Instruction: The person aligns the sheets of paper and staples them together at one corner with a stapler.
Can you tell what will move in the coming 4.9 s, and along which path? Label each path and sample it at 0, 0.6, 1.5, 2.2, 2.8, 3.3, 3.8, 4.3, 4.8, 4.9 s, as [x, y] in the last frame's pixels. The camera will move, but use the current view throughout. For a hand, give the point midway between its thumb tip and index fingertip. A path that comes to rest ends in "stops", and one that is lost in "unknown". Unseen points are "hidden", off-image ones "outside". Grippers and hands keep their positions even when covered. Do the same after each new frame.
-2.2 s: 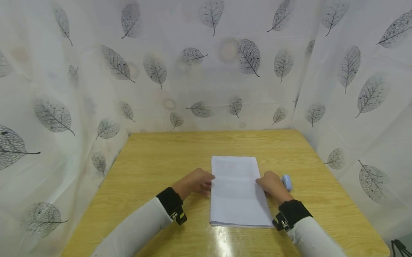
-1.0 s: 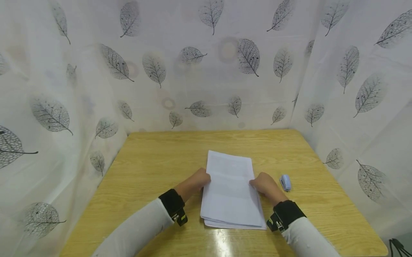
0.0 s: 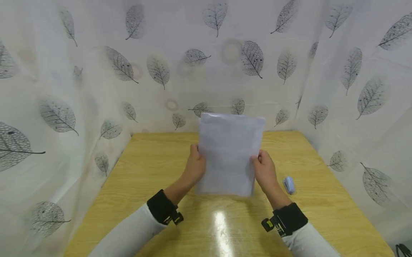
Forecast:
stack of white paper sheets: [229, 156] [222, 156] [223, 153] [221, 174] [223, 194] stops
left hand: [202, 151] [198, 153] [199, 158] [197, 168] [202, 176] [224, 160] [226, 164] stops
right hand: [254, 155] [246, 157] [245, 162] [246, 178] [246, 196] [247, 196] [246, 198] [253, 189] [290, 182] [289, 182]

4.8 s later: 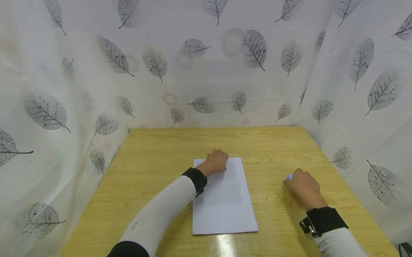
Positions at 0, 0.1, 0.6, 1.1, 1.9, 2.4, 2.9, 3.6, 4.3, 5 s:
small light blue stapler: [291, 179] [290, 178] [264, 169] [254, 166] [245, 163] hidden hidden [254, 166] [248, 164] [244, 162]
left hand: [226, 163] [226, 164] [226, 163] [225, 161] [228, 161] [230, 160] [233, 157] [234, 157] [237, 160] [237, 161]
right hand: [292, 180] [292, 180] [265, 168] [255, 165] [243, 162] [244, 162] [244, 161] [255, 163] [248, 163] [244, 158]

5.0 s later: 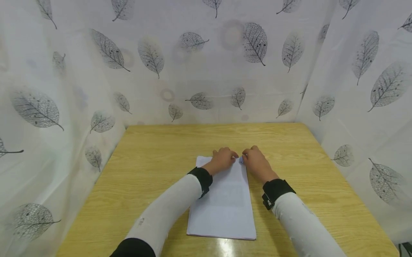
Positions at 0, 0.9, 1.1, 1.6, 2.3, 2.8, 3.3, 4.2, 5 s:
small light blue stapler: [243, 160] hidden hidden hidden hidden hidden [243, 159] [251, 162] [251, 167]
left hand: [236, 159] [220, 184] [214, 194] [213, 201] [213, 201] [212, 201] [213, 201] [213, 201] [213, 197]
right hand: [243, 155] [237, 151] [233, 151] [230, 154] [228, 156] [230, 154] [242, 158] [253, 166] [253, 165]

